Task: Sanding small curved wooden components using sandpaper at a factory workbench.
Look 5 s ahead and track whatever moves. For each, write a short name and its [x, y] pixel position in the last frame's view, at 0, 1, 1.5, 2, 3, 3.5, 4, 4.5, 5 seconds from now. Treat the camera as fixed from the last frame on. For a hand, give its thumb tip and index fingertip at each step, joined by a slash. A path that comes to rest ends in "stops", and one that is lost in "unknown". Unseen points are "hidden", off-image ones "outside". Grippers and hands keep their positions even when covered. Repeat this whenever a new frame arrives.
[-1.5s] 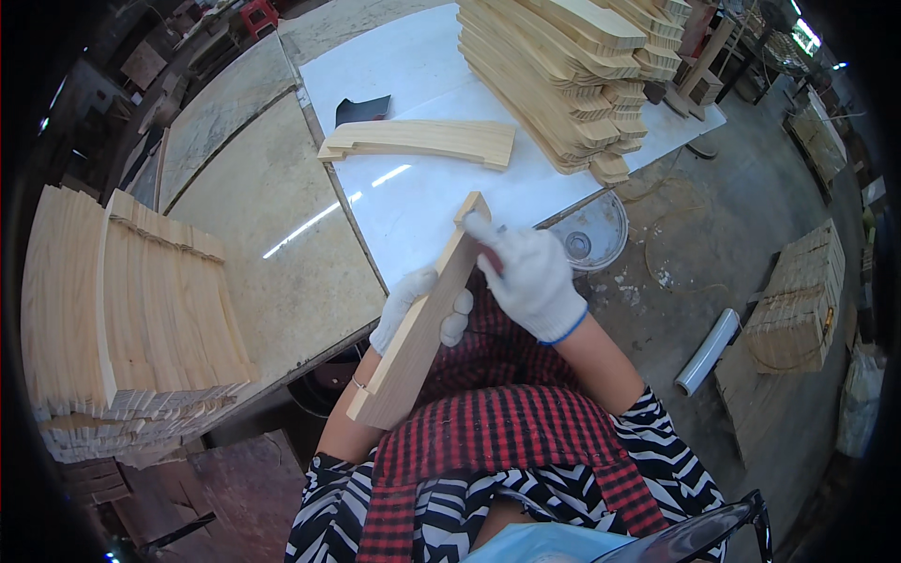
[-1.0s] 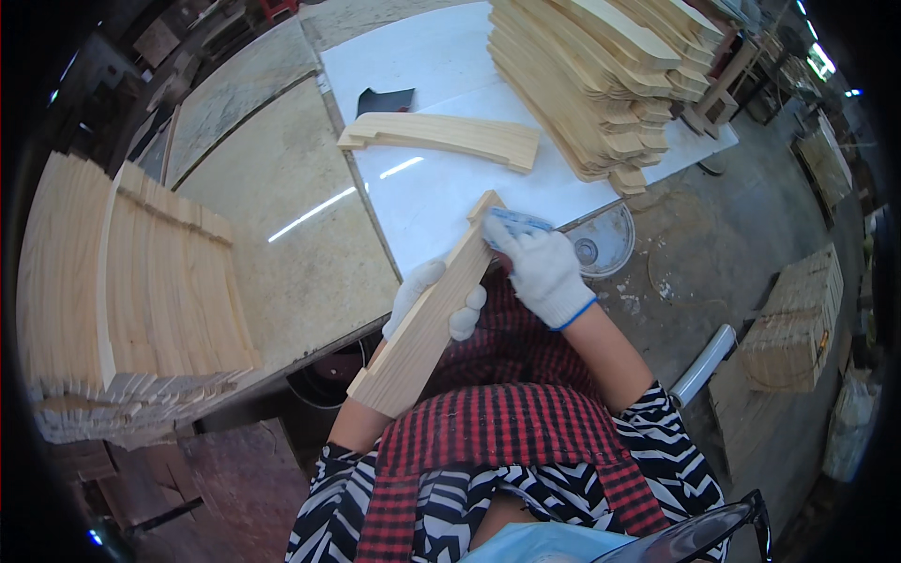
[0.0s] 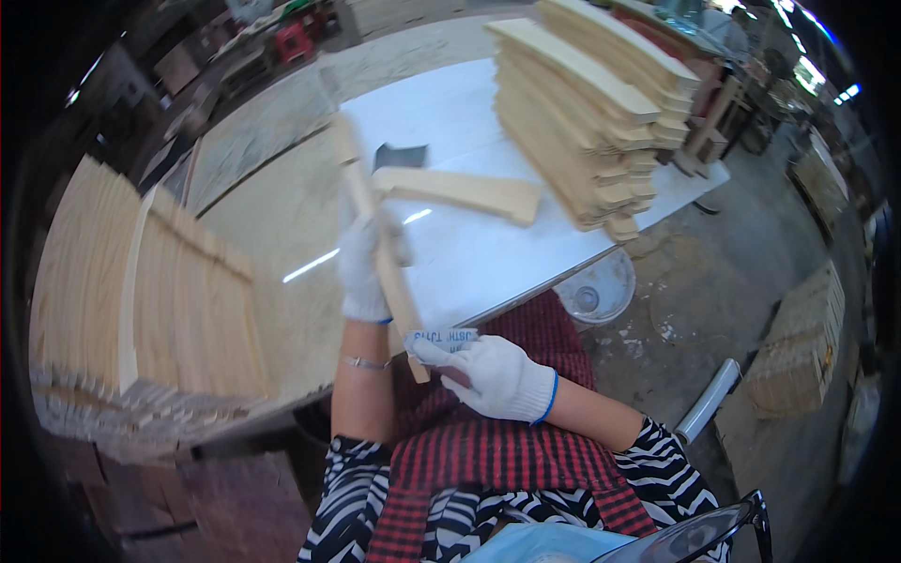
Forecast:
curved wooden piece: [380, 251] [385, 210] [367, 226] [372, 256] [130, 268] [123, 291] [128, 271] stops
folded red sandpaper with printed backing: [442, 348] [477, 294] [493, 257] [472, 234] [474, 227] [477, 228] [475, 233] [527, 253] [555, 241]
left hand: [362, 219]/[373, 198] [397, 194]/[378, 185] [372, 208]/[364, 198] [394, 263]/[355, 233] [141, 275]/[126, 262] [149, 395]/[135, 327] [148, 386]/[144, 321] [459, 247]/[464, 195] [483, 234]/[489, 179]
right hand: [445, 376]/[413, 335] [476, 314]/[460, 287] [484, 283]/[477, 260] [466, 249]/[473, 248] [468, 246]/[478, 245] [471, 246]/[486, 253] [470, 250]/[481, 248] [530, 265]/[531, 248] [558, 249]/[564, 239]

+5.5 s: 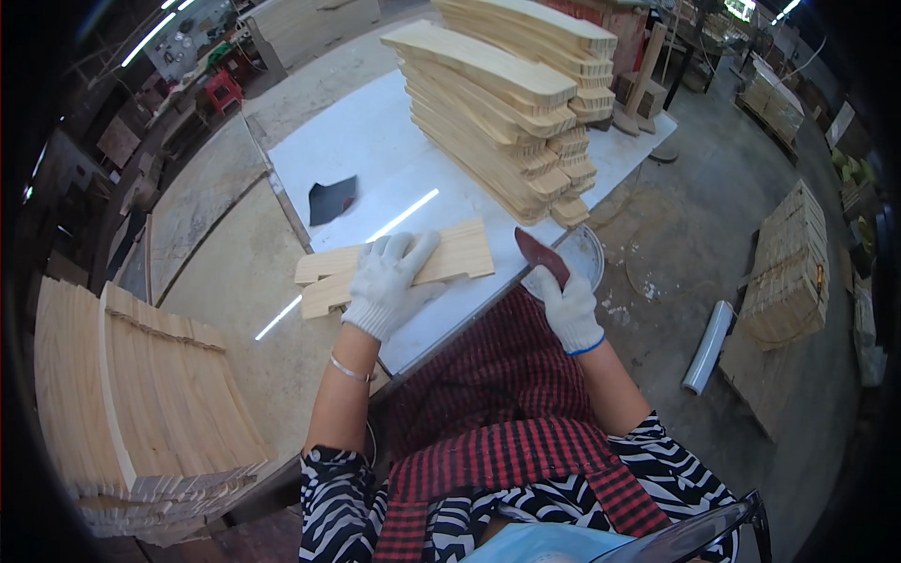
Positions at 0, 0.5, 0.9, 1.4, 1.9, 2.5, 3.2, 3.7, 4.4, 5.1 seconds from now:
folded red sandpaper with printed backing: [541, 255] [466, 261] [466, 266] [472, 242] [550, 263] [527, 280] [463, 263] [480, 300] [479, 281] [412, 307]
curved wooden piece: [401, 267] [393, 325] [397, 323] [393, 276] [410, 312] [405, 306] [397, 327] [405, 318] [417, 347] [403, 355]
curved wooden piece: [349, 258] [361, 241] stops
left hand: [433, 293]/[423, 239] [445, 332]/[439, 279] [444, 331]/[439, 281] [435, 293]/[426, 242] [444, 319]/[438, 275] [446, 304]/[424, 258] [465, 330]/[445, 275] [465, 325]/[443, 274] [370, 414]/[355, 367] [374, 416]/[380, 408]
right hand: [535, 270]/[532, 246] [470, 293]/[463, 250] [473, 299]/[463, 258] [468, 260]/[463, 227] [550, 279]/[547, 264] [522, 295]/[518, 262] [469, 288]/[455, 258] [488, 312]/[471, 278] [486, 301]/[461, 277] [423, 326]/[398, 315]

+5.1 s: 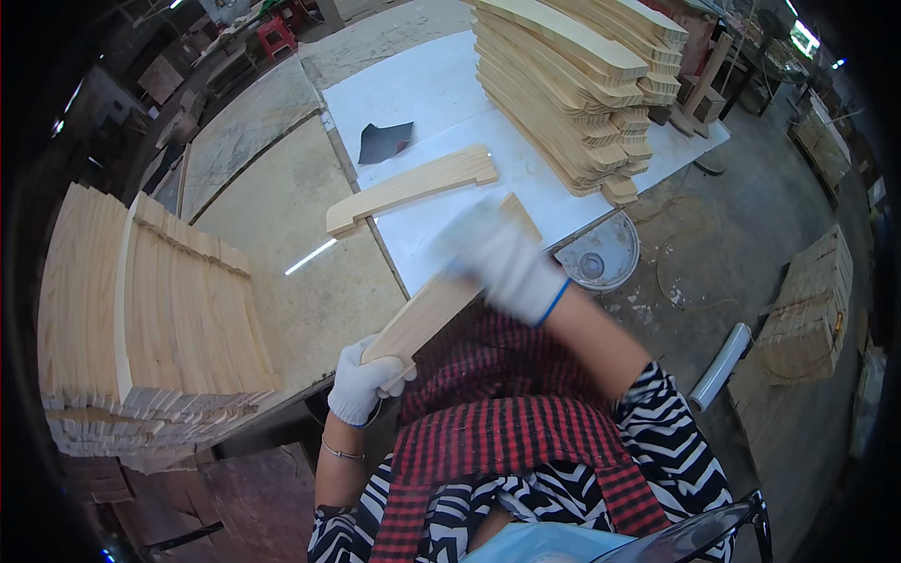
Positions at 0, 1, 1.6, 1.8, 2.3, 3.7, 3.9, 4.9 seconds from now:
folded red sandpaper with printed backing: [459, 251] [567, 228] [489, 272] [502, 211] [516, 200] [533, 221] [530, 220] [527, 258]
curved wooden piece: [439, 298] [419, 275] [421, 290] [423, 277] [454, 319] [447, 308] [476, 318] [477, 318]
left hand: [398, 356]/[405, 350] [496, 237]/[491, 210] [464, 291]/[450, 248] [459, 276]/[447, 234] [465, 289]/[479, 284] [449, 281]/[468, 273] [466, 278]/[493, 283] [468, 282]/[498, 283]
right hand: [466, 272]/[444, 256] [560, 240]/[563, 206] [497, 283]/[485, 248] [501, 229]/[496, 199] [506, 212]/[503, 181] [536, 227]/[527, 215] [528, 234]/[521, 215] [519, 271]/[506, 236]

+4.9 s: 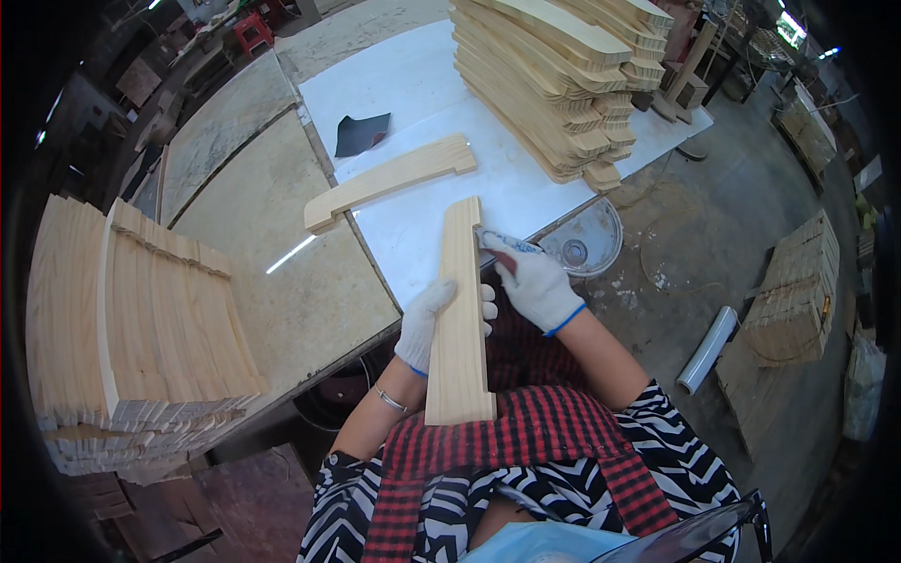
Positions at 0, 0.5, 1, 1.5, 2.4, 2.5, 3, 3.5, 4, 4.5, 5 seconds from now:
folded red sandpaper with printed backing: [505, 249] [471, 336] [470, 260] [489, 230] [473, 209] [439, 268] [414, 347] [405, 346] [482, 252] [466, 253] [464, 268]
curved wooden piece: [458, 312] [444, 307] [440, 311] [434, 307] [420, 309] [416, 312] [425, 296] [367, 249] [324, 203] [355, 194] [339, 225]
left hand: [446, 276]/[477, 276] [429, 272]/[457, 274] [439, 280]/[471, 297] [441, 284]/[456, 270] [400, 278]/[449, 275] [398, 273]/[449, 273] [398, 268]/[451, 266] [339, 229]/[398, 225] [331, 216]/[306, 191] [403, 239]/[386, 213] [366, 226]/[355, 215]
right hand: [497, 262]/[483, 228] [482, 350]/[442, 333] [464, 301]/[434, 265] [478, 251]/[461, 211] [475, 239]/[452, 204] [444, 291]/[411, 264] [441, 359]/[396, 350] [423, 380]/[371, 351] [487, 283]/[466, 249] [459, 284]/[439, 252] [458, 296]/[438, 248]

